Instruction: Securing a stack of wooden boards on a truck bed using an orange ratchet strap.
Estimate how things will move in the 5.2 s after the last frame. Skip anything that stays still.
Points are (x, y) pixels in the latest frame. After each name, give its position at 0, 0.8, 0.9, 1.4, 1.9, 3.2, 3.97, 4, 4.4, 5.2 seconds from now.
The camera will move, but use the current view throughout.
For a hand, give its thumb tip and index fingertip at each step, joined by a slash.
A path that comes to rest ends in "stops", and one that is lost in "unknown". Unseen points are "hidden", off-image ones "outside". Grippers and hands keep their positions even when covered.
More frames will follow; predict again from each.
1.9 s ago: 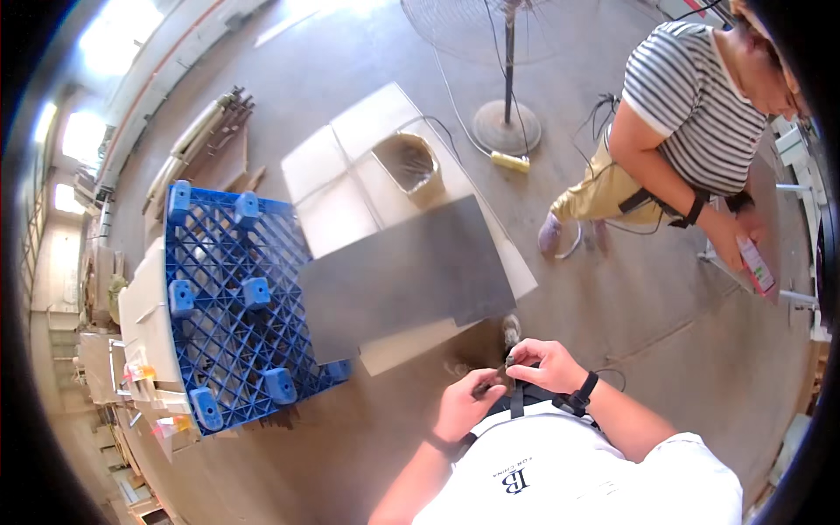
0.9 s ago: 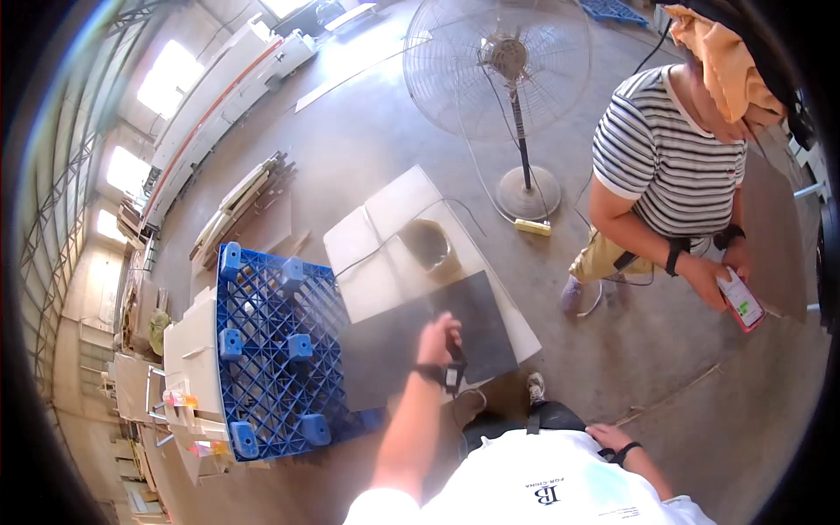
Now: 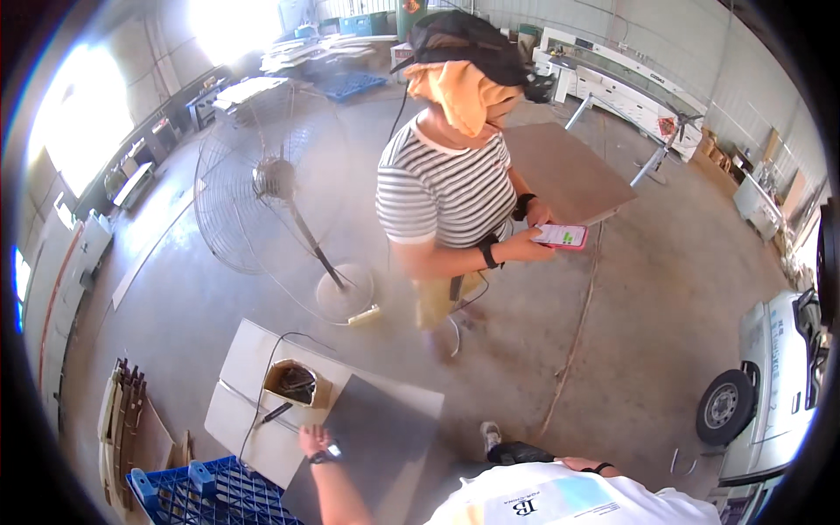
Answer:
left hand: (300, 421)/(309, 421) outside outside outside outside unknown
right hand: (554, 457)/(550, 460) (578, 444)/(580, 443) (573, 449)/(573, 445) (559, 477)/(558, 468) outside/(514, 519) outside outside outside outside outside

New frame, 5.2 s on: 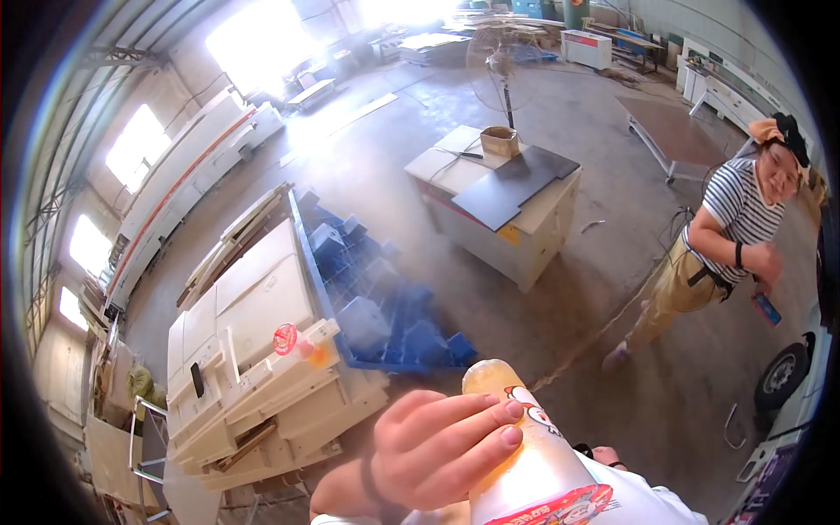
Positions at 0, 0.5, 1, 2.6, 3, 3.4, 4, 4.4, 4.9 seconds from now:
plastic cup of orange drink with red lid: (522, 453) (536, 487) (523, 517) outside (232, 466) (203, 440) (197, 436) (193, 430) (197, 429)
left hand: (510, 433)/(518, 421) (523, 468)/(533, 461) (513, 500)/(509, 509) (363, 513)/(339, 511) (240, 461)/(222, 453) (212, 438)/(197, 429) (207, 434)/(192, 425) (203, 430)/(190, 420) (209, 427)/(195, 412)
right hand: (587, 449)/(588, 452) (574, 365)/(576, 355) (555, 230)/(578, 184) (554, 418)/(555, 416) (500, 428)/(503, 428) (464, 437)/(471, 432) (460, 443)/(466, 440) stops

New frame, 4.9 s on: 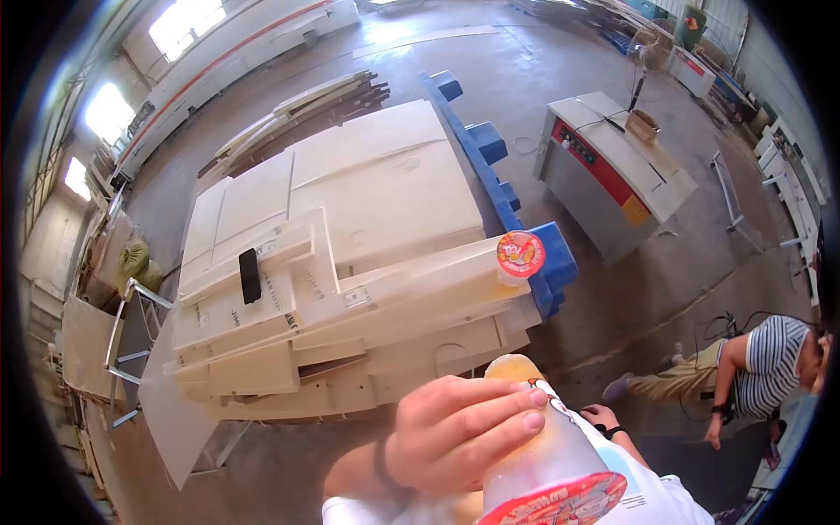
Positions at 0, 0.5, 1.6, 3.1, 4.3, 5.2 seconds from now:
plastic cup of orange drink with red lid: (541, 446) (386, 224) (372, 210) stops
left hand: (530, 427)/(535, 408) (407, 236)/(386, 211) (360, 393)/(362, 399) outside (298, 497)/(297, 500) (316, 510)/(315, 512)
right hand: (581, 410)/(583, 407) (588, 426)/(589, 425) (586, 377)/(587, 374) (271, 357)/(284, 348) (263, 282)/(279, 257) (261, 283)/(278, 256)

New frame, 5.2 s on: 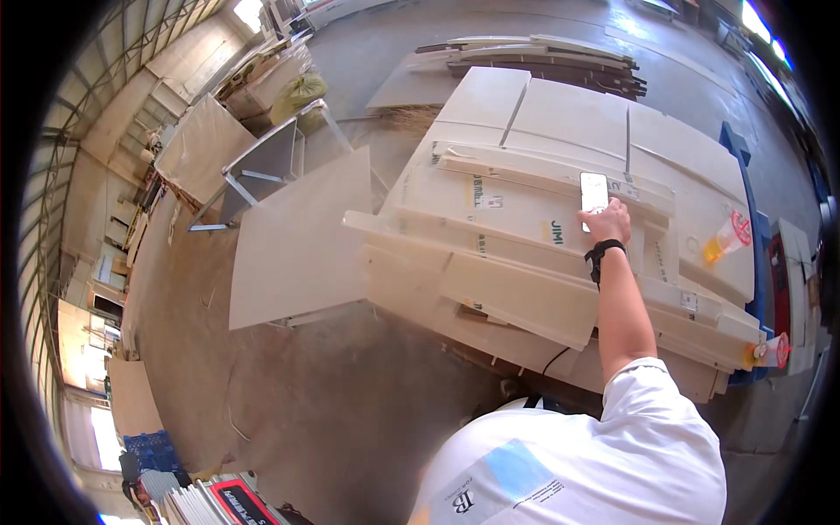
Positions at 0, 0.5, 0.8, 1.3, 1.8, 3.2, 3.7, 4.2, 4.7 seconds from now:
black smartphone: (593, 199) (592, 188) (591, 186) (580, 197) (587, 191) (223, 440) (219, 465) (266, 514) outside
left hand: (442, 462)/(434, 460) (442, 466)/(435, 465) (433, 468)/(430, 468) (375, 443)/(383, 434) (383, 443)/(384, 441) (249, 432)/(238, 423) (246, 464)/(249, 453) (295, 504)/(304, 501) outside/(417, 523)
right hand: (582, 214)/(611, 201) (583, 200)/(610, 194) (583, 201)/(617, 196) (523, 261)/(536, 242) (592, 206)/(622, 196) (266, 435)/(249, 417) (251, 416)/(250, 411) (277, 467)/(274, 468) (337, 523)/(337, 522)

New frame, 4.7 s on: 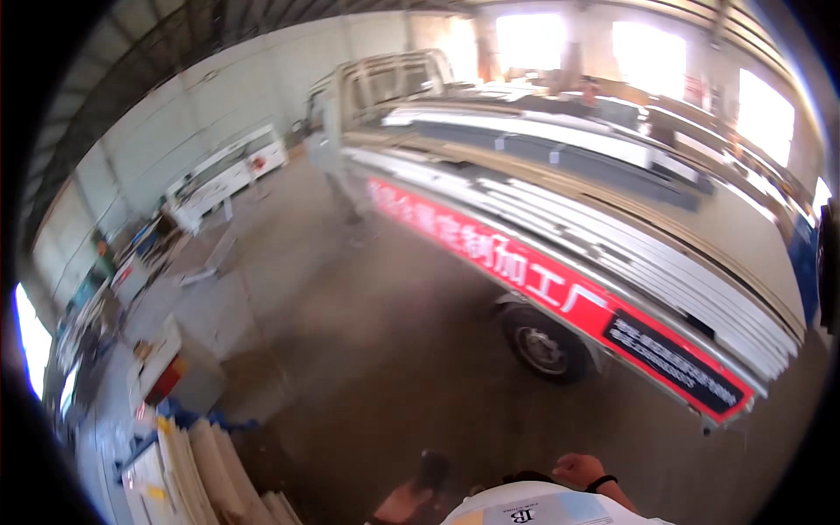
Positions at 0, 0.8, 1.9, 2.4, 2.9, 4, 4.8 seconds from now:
black smartphone: (429, 478) outside outside hidden hidden hidden hidden
left hand: (434, 495)/(434, 485) outside (183, 495)/(189, 499) (173, 282)/(196, 250) (213, 201)/(224, 189) (232, 129)/(229, 131) (268, 113)/(270, 112)
right hand: (554, 470)/(561, 464) (420, 385)/(423, 386) (357, 390)/(363, 391) (388, 354)/(395, 358) (409, 378)/(414, 382) (369, 261)/(373, 261) (355, 246)/(359, 251)

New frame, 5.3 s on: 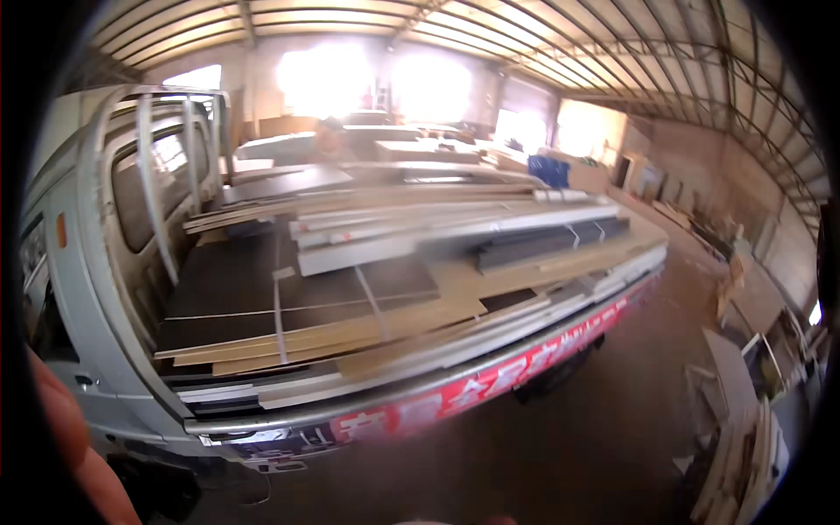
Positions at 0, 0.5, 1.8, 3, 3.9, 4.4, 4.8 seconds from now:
right hand: (477, 519)/(475, 518) outside (443, 522)/(441, 524) outside (377, 479)/(381, 470) (344, 489)/(340, 480) (342, 474)/(344, 465)

